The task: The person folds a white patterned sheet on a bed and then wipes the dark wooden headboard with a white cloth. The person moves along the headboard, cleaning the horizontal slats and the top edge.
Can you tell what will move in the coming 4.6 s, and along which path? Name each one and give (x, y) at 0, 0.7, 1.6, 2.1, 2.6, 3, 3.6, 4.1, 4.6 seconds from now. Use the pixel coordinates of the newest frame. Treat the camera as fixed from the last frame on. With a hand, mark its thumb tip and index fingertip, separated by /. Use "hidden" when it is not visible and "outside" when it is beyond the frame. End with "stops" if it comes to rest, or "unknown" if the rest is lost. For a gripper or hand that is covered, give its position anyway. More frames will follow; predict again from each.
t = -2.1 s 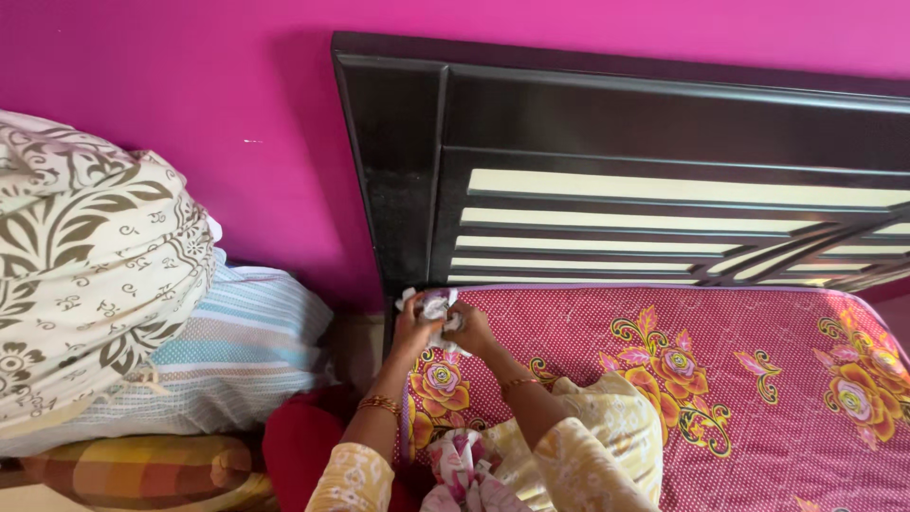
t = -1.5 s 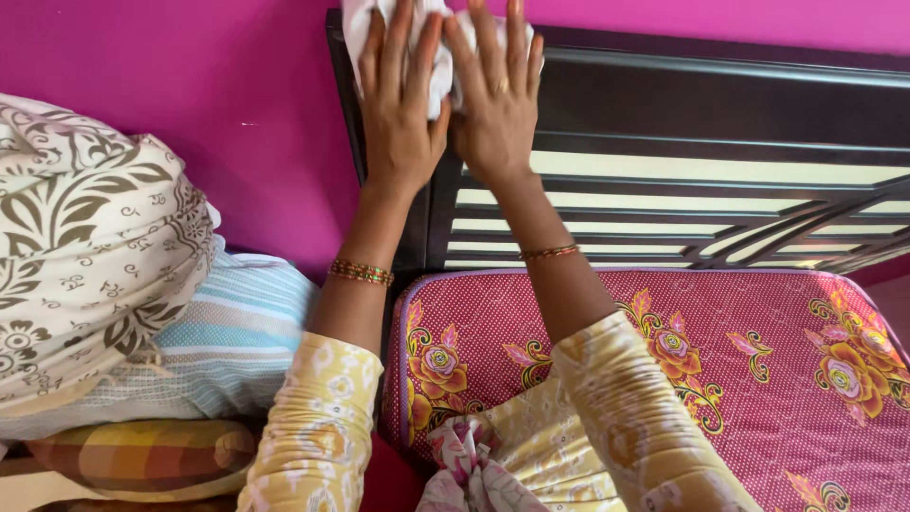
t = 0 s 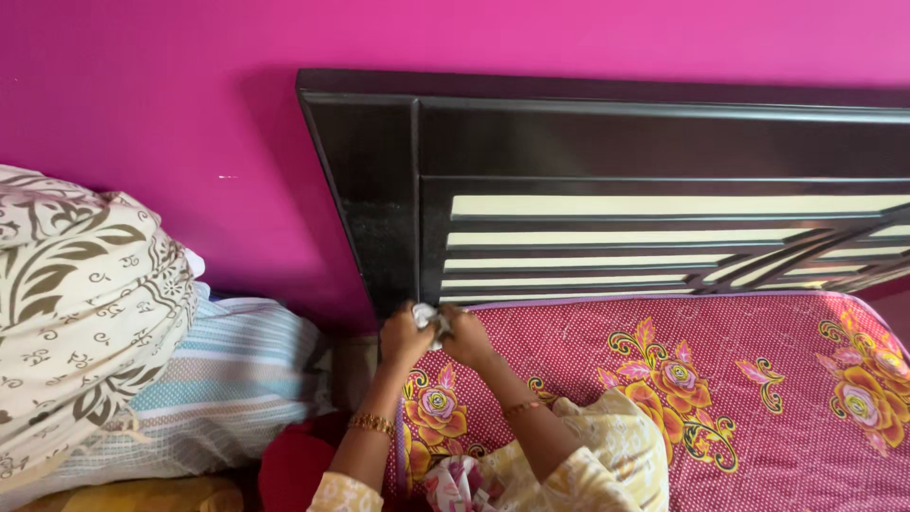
white cleaning cloth: (431, 321) (419, 236) (429, 339) (442, 211) (462, 217) (605, 218) (775, 205) (760, 208) (546, 210)
left hand: (434, 322)/(421, 304) (419, 272)/(417, 235) (430, 349)/(431, 330) (432, 237)/(440, 205) (446, 246)/(450, 205) (576, 238)/(589, 203) (729, 222)/(739, 201) (722, 228)/(740, 189) (508, 226)/(502, 190)
right hand: (443, 333)/(436, 308) (428, 276)/(430, 240) (432, 350)/(437, 324) (447, 239)/(448, 199) (468, 234)/(466, 202) (599, 234)/(610, 199) (803, 207)/(807, 179) (763, 211)/(771, 186) (553, 224)/(565, 193)

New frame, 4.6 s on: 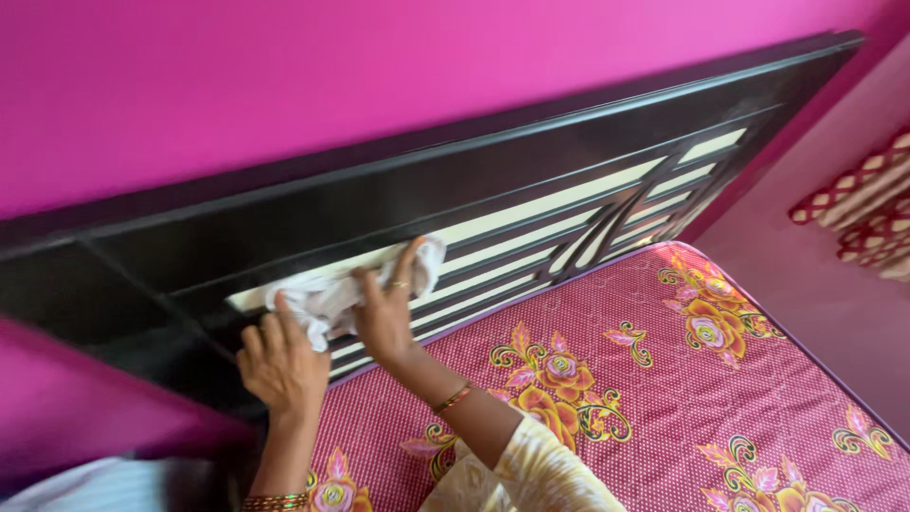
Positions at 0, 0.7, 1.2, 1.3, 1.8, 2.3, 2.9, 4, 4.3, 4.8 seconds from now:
white cleaning cloth: (341, 292) (370, 320) (503, 283) (501, 288) (394, 351) (339, 388) (454, 341) (321, 429) (287, 484) (138, 189)
left hand: (304, 321)/(278, 290) (335, 340)/(328, 318) (453, 310)/(452, 290) (453, 315)/(452, 298) (352, 363)/(351, 346) (312, 424)/(305, 386) (418, 372)/(410, 341) (322, 471)/(291, 440) (297, 505)/(277, 490) (198, 276)/(121, 213)
right hand: (360, 299)/(354, 270) (386, 325)/(370, 312) (548, 258)/(571, 234) (536, 268)/(565, 238) (416, 341)/(462, 297) (366, 401)/(352, 397) (497, 346)/(504, 298) (323, 434)/(340, 385) (272, 487)/(272, 452) (188, 241)/(146, 177)

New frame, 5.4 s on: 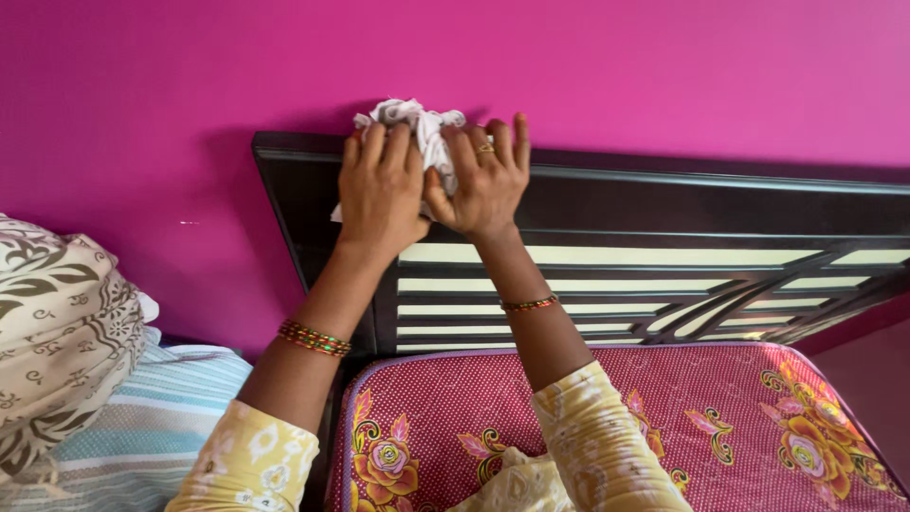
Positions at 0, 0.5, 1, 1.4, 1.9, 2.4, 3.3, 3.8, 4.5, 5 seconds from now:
white cleaning cloth: (422, 139) (563, 141) (683, 161) (644, 165) (547, 169) (407, 164) (319, 302) (351, 318) (382, 239) (388, 319)
left hand: (418, 202)/(411, 150) (556, 172)/(555, 130) (673, 165)/(671, 141) (614, 179)/(629, 133) (522, 189)/(533, 146) (412, 197)/(398, 144) (342, 324)/(318, 291) (364, 357)/(348, 324) (373, 277)/(369, 236) (383, 347)/(378, 323)
right hand: (430, 166)/(450, 127) (578, 159)/(595, 126) (703, 162)/(703, 148) (661, 156)/(656, 137) (561, 169)/(567, 146) (411, 172)/(421, 132) (323, 329)/(317, 302) (366, 344)/(354, 311) (379, 283)/(392, 235) (385, 348)/(399, 315)

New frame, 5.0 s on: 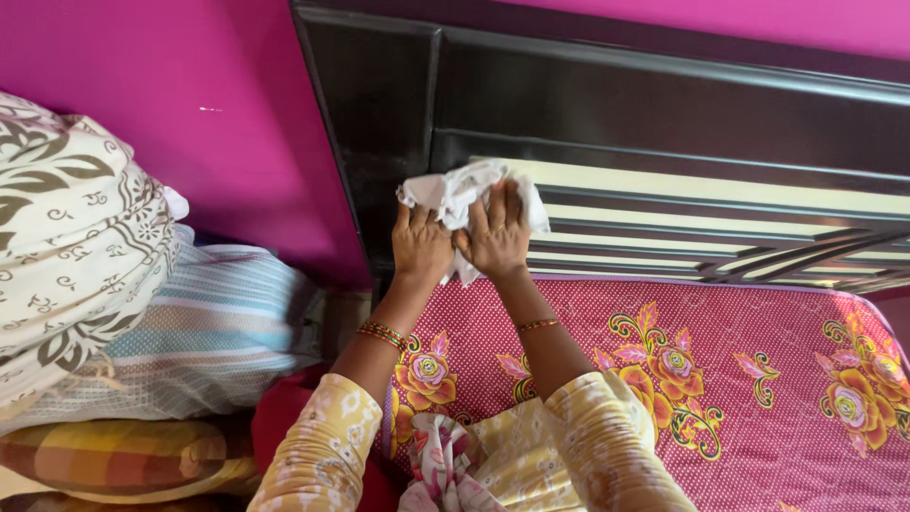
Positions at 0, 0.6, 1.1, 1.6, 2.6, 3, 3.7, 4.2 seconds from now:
white cleaning cloth: (464, 195) (461, 263) (458, 285) (459, 323) (704, 194) (774, 223) (639, 278) (761, 263)
left hand: (456, 225)/(451, 199) (459, 299)/(451, 273) (448, 334)/(449, 294) (447, 359)/(450, 331) (647, 212)/(674, 196) (706, 242)/(746, 223) (597, 293)/(604, 278) (738, 290)/(739, 285)
right hand: (458, 226)/(477, 192) (455, 294)/(466, 264) (453, 324)/(463, 285) (462, 354)/(460, 335) (741, 195)/(834, 162) (862, 195)/outside (655, 284)/(663, 278) (776, 248)/(834, 246)

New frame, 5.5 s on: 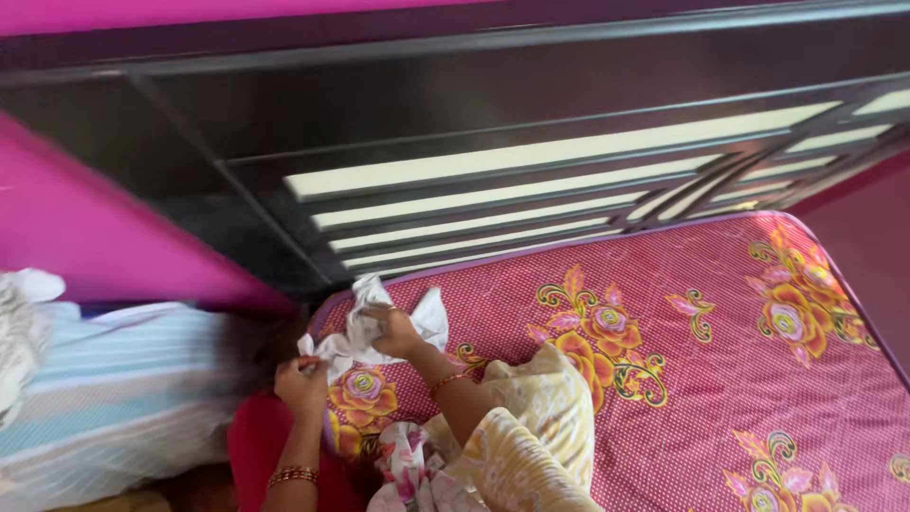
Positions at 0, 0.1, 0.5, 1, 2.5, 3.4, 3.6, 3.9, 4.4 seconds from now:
white cleaning cloth: (364, 331) (354, 342) (437, 307) (396, 313) (349, 231) (376, 78) (368, 24) (412, 157) (419, 223)
left hand: (324, 361)/(315, 360) (311, 354)/(302, 353) (447, 368)/(442, 323) (402, 356)/(400, 331) (336, 260)/(341, 227) (350, 158)/(345, 97) (363, 83)/outside (413, 224)/(408, 173) (412, 246)/(416, 230)
right hand: (380, 340)/(363, 312) (378, 329)/(371, 312) (454, 308)/(479, 272) (396, 332)/(417, 282) (364, 252)/(363, 212) (429, 136)/(410, 85) (406, 62)/outside (414, 201)/(442, 154) (439, 246)/(440, 220)

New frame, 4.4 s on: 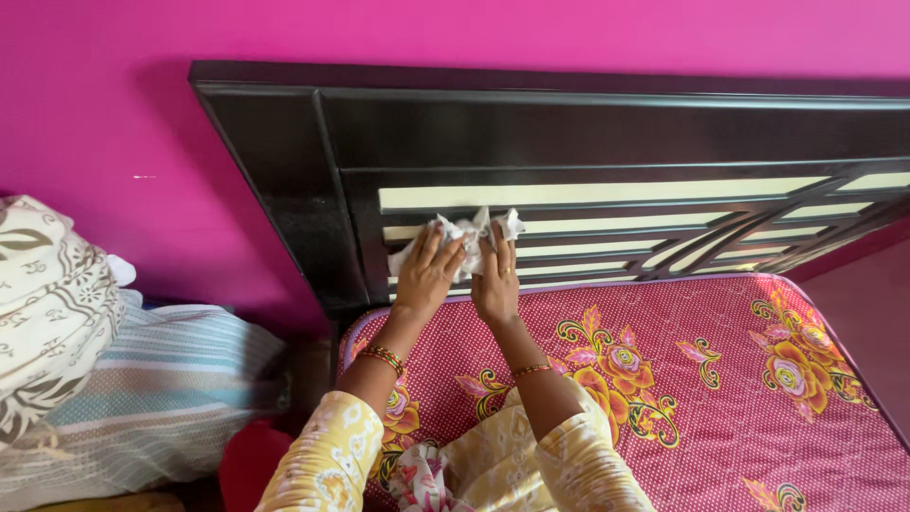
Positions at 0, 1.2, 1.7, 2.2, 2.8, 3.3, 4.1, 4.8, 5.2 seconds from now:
white cleaning cloth: (464, 239) (364, 202) (538, 191) (646, 196) (435, 205) (397, 248) (402, 329) (414, 417) (403, 98)
left hand: (454, 259)/(460, 245) (341, 225)/(341, 183) (519, 200)/(522, 169) (624, 200)/(632, 171) (412, 211)/(415, 179) (380, 267)/(379, 245) (382, 356)/(382, 329) (406, 399)/(400, 390) (368, 128)/(376, 58)
right hand: (479, 260)/(483, 237) (399, 208)/(376, 178) (572, 201)/(560, 180) (656, 211)/(658, 182) (451, 220)/(446, 185) (408, 273)/(395, 235) (403, 359)/(398, 333) (409, 425)/(408, 396) (415, 133)/(424, 70)

